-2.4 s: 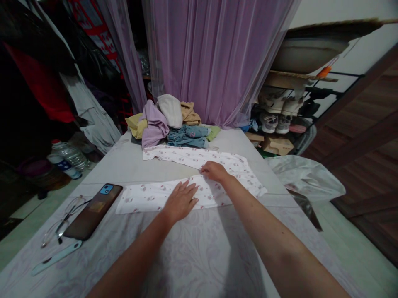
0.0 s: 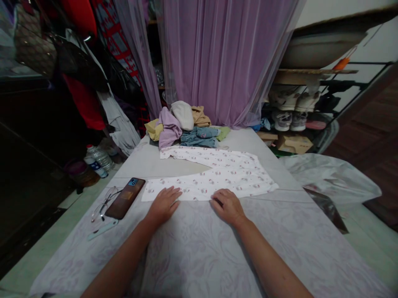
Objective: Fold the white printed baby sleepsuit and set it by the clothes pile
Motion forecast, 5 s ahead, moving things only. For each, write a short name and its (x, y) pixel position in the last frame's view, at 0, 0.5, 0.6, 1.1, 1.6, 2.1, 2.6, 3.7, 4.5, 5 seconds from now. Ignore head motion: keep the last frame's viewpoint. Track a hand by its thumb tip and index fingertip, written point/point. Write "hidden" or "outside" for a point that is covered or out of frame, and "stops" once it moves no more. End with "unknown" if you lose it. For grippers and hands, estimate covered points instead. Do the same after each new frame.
left hand: (178, 202)/(183, 194) (174, 200)/(175, 201) (175, 201)/(175, 202) (187, 194)/(188, 186) (180, 192)/(182, 183) (186, 197)/(183, 183) (171, 197)/(172, 185) (168, 193)/(168, 183) stops
right hand: (213, 201)/(211, 201) (207, 201)/(206, 204) (207, 202)/(206, 205) (229, 193)/(227, 194) (272, 184)/(276, 186) (241, 184)/(243, 174) (217, 200)/(217, 186) (241, 196)/(238, 195) (239, 199)/(236, 194) (252, 198)/(253, 189)

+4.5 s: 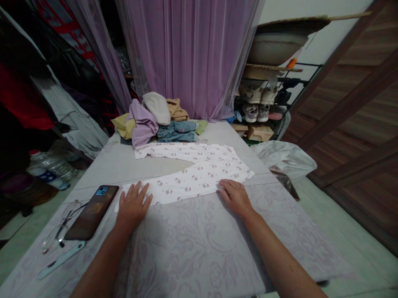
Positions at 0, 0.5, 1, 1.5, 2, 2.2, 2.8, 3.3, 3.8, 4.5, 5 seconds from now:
right hand: (220, 190)/(217, 186) (232, 187)/(232, 179) (241, 182)/(239, 184) (235, 184)/(234, 178) (237, 185)/(241, 176) (238, 184)/(242, 176) (232, 188)/(236, 179) stops

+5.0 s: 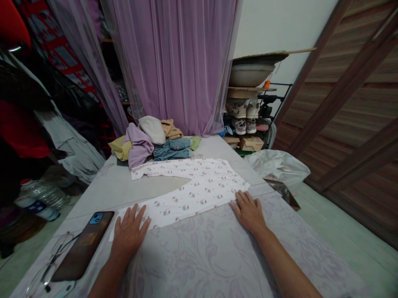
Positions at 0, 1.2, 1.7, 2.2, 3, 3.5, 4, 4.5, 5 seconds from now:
left hand: (145, 221)/(144, 207) (146, 222)/(144, 207) (144, 222)/(143, 208) (136, 222)/(139, 210) (122, 224)/(119, 230) (122, 223)/(123, 214) (164, 236)/(170, 231) (168, 238)/(172, 227) (172, 242)/(176, 225)
right hand: (233, 202)/(235, 193) (218, 210)/(218, 197) (197, 223)/(196, 205) (174, 239)/(173, 216) (180, 221)/(177, 222) (178, 228)/(175, 227) (180, 229)/(175, 228) (178, 228)/(174, 229) (182, 199)/(177, 194)

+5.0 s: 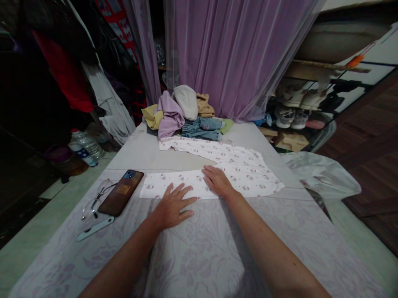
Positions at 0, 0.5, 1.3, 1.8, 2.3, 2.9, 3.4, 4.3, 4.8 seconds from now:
left hand: (192, 212)/(197, 199) (188, 196)/(192, 188) (194, 193)/(191, 177) (221, 188)/(218, 175) (193, 191)/(193, 179) (172, 187)/(171, 175) (169, 188)/(166, 175) (170, 189)/(168, 176) (172, 188)/(168, 176)
right hand: (205, 178)/(200, 172) (200, 187)/(199, 176) (241, 191)/(243, 180) (247, 191)/(249, 181) (246, 191)/(249, 180) (210, 188)/(211, 176) (254, 188)/(256, 179) (255, 189)/(254, 179) (256, 189)/(257, 181)

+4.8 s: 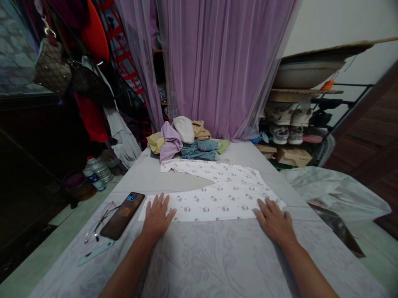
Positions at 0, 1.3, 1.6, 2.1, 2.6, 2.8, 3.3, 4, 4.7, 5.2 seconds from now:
white printed baby sleepsuit: (222, 188) (223, 188) (222, 188) (222, 189) (221, 188) (220, 189) (222, 188) (222, 189) (210, 177) (209, 172)
left hand: (171, 211)/(167, 198) (161, 156)/(159, 155) (162, 158)/(158, 154) (180, 209)/(182, 199) (166, 210)/(165, 198) (165, 210)/(164, 198) (172, 222)/(173, 206) (153, 212)/(160, 211) (159, 174)/(159, 175) (169, 159)/(167, 160)
right hand: (256, 210)/(258, 201) (259, 216)/(259, 206) (258, 214)/(259, 205) (256, 211)/(258, 202) (221, 218)/(221, 205) (222, 217)/(222, 204) (219, 222)/(217, 207) (274, 218)/(262, 209) (267, 186)/(263, 185) (249, 169)/(248, 169)

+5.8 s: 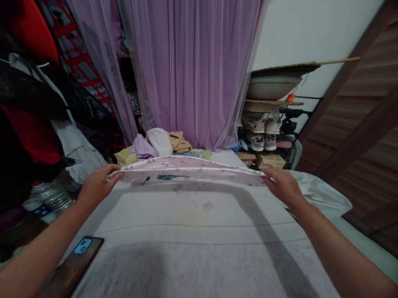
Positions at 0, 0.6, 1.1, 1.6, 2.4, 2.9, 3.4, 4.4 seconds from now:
white printed baby sleepsuit: (188, 170) (201, 213) (203, 213) stops
left hand: (121, 175)/(121, 171) (114, 226)/(121, 225) (129, 221)/(125, 224) (123, 220)/(123, 217) (153, 228)/(154, 229) (151, 228)/(153, 227) (152, 231)/(152, 232) (158, 218)/(158, 205)
right hand: (262, 177)/(256, 174) (272, 231)/(264, 222) (262, 215)/(266, 211) (268, 217)/(267, 207) (223, 230)/(219, 228) (220, 229)/(218, 232) (221, 230)/(219, 235) (207, 200)/(209, 199)

